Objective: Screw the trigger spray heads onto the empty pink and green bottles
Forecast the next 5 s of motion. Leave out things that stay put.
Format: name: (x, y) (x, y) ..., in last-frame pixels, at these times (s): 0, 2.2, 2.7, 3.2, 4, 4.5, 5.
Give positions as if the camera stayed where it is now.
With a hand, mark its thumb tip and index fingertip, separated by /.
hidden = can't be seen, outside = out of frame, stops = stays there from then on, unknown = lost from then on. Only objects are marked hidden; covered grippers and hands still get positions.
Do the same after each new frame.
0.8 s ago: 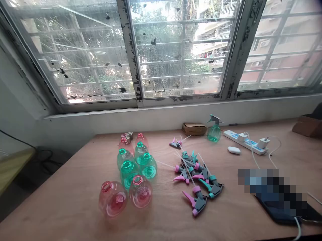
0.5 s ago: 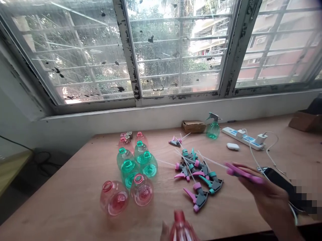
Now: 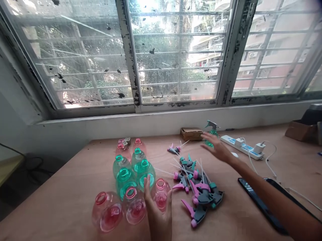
pink plastic bottle: (161, 194) (152, 163) stops
green plastic bottle: (211, 139) hidden (104, 184) stops
teal and grey spray head: (212, 126) (194, 196) (189, 165) (195, 159) stops
pile of trigger spray heads: (195, 182) (194, 175) (190, 160) stops
right hand: (203, 145)/(201, 135) (191, 209)/(190, 188) (186, 189)/(192, 170) (187, 216)/(182, 192) (187, 217)/(180, 200) (186, 213)/(181, 196) (186, 213)/(180, 197)

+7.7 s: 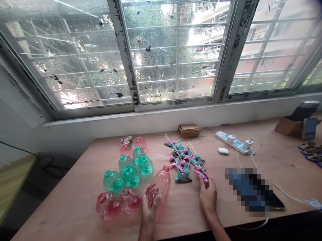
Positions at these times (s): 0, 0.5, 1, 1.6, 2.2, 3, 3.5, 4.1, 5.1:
pink plastic bottle: (159, 186) (160, 187) (160, 187) (161, 194) (164, 194) (165, 191) stops
pink and grey spray head: (202, 177) (210, 179) (208, 179) (188, 192) (189, 202) (189, 203) (190, 203) stops
left hand: (157, 194)/(151, 186) (154, 192)/(149, 184) (153, 192)/(149, 184) (148, 193)/(147, 184) (165, 202)/(153, 183) (165, 201)/(156, 183) (166, 201)/(157, 184) (162, 199)/(156, 186) (164, 205)/(154, 188)
right hand: (201, 176)/(202, 172) (211, 182)/(212, 175) (208, 181)/(209, 177) (183, 196)/(182, 183) (182, 197)/(182, 196) (180, 199)/(181, 197) (182, 200)/(183, 197) (181, 202)/(183, 199) (181, 204)/(183, 201)

